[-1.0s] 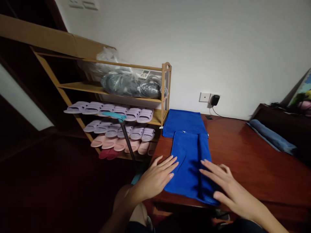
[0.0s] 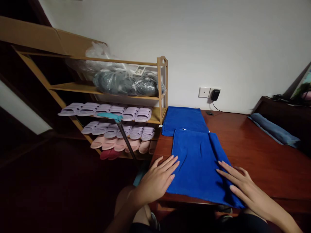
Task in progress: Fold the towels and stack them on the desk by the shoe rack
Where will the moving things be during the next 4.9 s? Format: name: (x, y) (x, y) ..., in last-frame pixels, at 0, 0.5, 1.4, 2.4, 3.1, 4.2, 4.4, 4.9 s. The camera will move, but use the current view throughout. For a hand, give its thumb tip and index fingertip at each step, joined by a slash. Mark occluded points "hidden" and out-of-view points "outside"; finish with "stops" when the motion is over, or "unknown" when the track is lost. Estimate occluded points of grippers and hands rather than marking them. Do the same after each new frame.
blue microfiber towel: (200, 165) (204, 165) (210, 167) (207, 166) (197, 157) stops
right hand: (230, 189)/(219, 170) (234, 180)/(226, 160) (224, 148)/(226, 138) (228, 137)/(229, 137) (220, 129)/(219, 128) (235, 193)/(228, 168) (234, 188)/(228, 164) (188, 149)/(186, 157)

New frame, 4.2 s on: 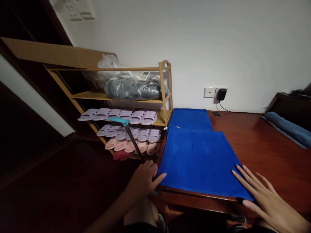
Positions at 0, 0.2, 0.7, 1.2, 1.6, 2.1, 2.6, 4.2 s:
blue microfiber towel: (200, 162) (200, 163) (202, 163) (203, 161) (215, 161) (229, 164) (235, 165) (226, 171)
left hand: (164, 172)/(155, 178) (161, 172)/(157, 178) (193, 168)/(195, 167) (183, 174)/(184, 157) (184, 175)/(184, 157) (183, 174)/(184, 156) (183, 173)/(184, 157) (171, 128)/(171, 127)
right hand: (244, 202)/(236, 174) (244, 197)/(236, 169) (191, 153)/(189, 160) (216, 153)/(219, 154) (279, 167)/(279, 169) (268, 161)/(265, 150) (285, 158)/(286, 154) unknown

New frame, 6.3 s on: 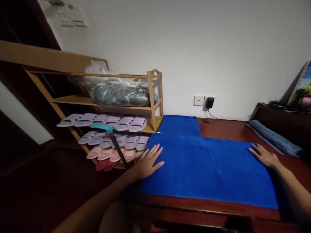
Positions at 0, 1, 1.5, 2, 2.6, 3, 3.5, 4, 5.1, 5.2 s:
blue microfiber towel: (210, 168) (210, 170) (210, 170) (209, 170) (214, 169) (214, 169) (214, 169) (214, 171) (216, 144) (213, 141)
left hand: (162, 163)/(162, 149) (149, 183)/(156, 166) (171, 213)/(183, 185) (171, 216)/(181, 187) (208, 145)/(208, 138) (209, 144)/(207, 140) (204, 138)/(204, 139) (206, 128)/(208, 127) (172, 98)/(173, 90) (170, 97)/(170, 91)

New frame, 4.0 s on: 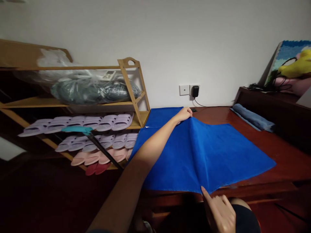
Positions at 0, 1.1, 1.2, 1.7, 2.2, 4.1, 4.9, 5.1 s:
blue microfiber towel: (198, 155) (191, 130) (189, 128) (191, 116) (190, 110) (140, 193) (171, 165) (173, 162)
left hand: (191, 117)/(193, 115) (145, 87)/(145, 78) (143, 86)/(143, 79) (142, 82)/(141, 76) (139, 76)/(137, 72) (82, 111)/(86, 108) (145, 118)/(142, 117) (149, 120)/(147, 117)
right hand: (210, 205)/(207, 188) (260, 105)/(267, 92) (257, 96)/(262, 86) (257, 69)/(259, 67) (264, 61)/(270, 54) unknown

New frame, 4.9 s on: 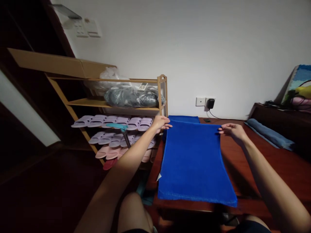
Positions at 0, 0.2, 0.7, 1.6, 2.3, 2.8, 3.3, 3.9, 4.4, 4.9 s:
blue microfiber towel: (193, 163) (193, 162) (191, 159) (194, 171) (197, 176) (199, 178) (201, 193) (186, 184) (186, 185) (191, 172)
pile of folded blue towels: (184, 120) (184, 120) (184, 120) (185, 127) (187, 134) (186, 143) stops
left hand: (171, 122)/(169, 121) (172, 124)/(171, 122) (177, 130)/(175, 123) (181, 145)/(179, 138) (178, 148)/(179, 143) (173, 150)/(172, 150) (155, 186)/(153, 180) (158, 162)/(162, 161) (159, 162)/(161, 161) (159, 133)/(156, 133)
right hand: (220, 126)/(222, 127) (215, 129)/(218, 130) (203, 132)/(205, 128) unknown

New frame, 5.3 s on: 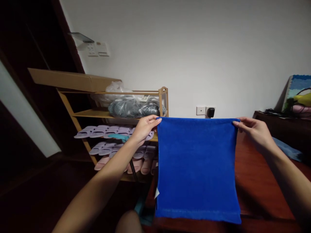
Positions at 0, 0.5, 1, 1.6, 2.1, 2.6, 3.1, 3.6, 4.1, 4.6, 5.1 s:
blue microfiber towel: (197, 168) (198, 151) (196, 146) (192, 153) (191, 159) (190, 164) (190, 164) (195, 186) (194, 185) (194, 185) (193, 182)
left hand: (164, 120)/(162, 122) (159, 116)/(157, 116) (161, 108)/(160, 110) (170, 119)/(168, 118) (174, 132)/(173, 128) (180, 137)/(179, 132) (181, 141)/(178, 137) (186, 156)/(182, 149) (187, 147)/(184, 142) (186, 164)/(187, 152) (181, 206)/(187, 182)
right hand: (233, 122)/(234, 122) (244, 118)/(246, 116) (239, 113)/(242, 114) (219, 121)/(220, 121) (207, 134)/(207, 131) (197, 140)/(199, 135) (196, 142)/(199, 137) (197, 152)/(199, 148) (195, 148)/(197, 143) (199, 147)/(202, 142) (196, 195)/(193, 174)

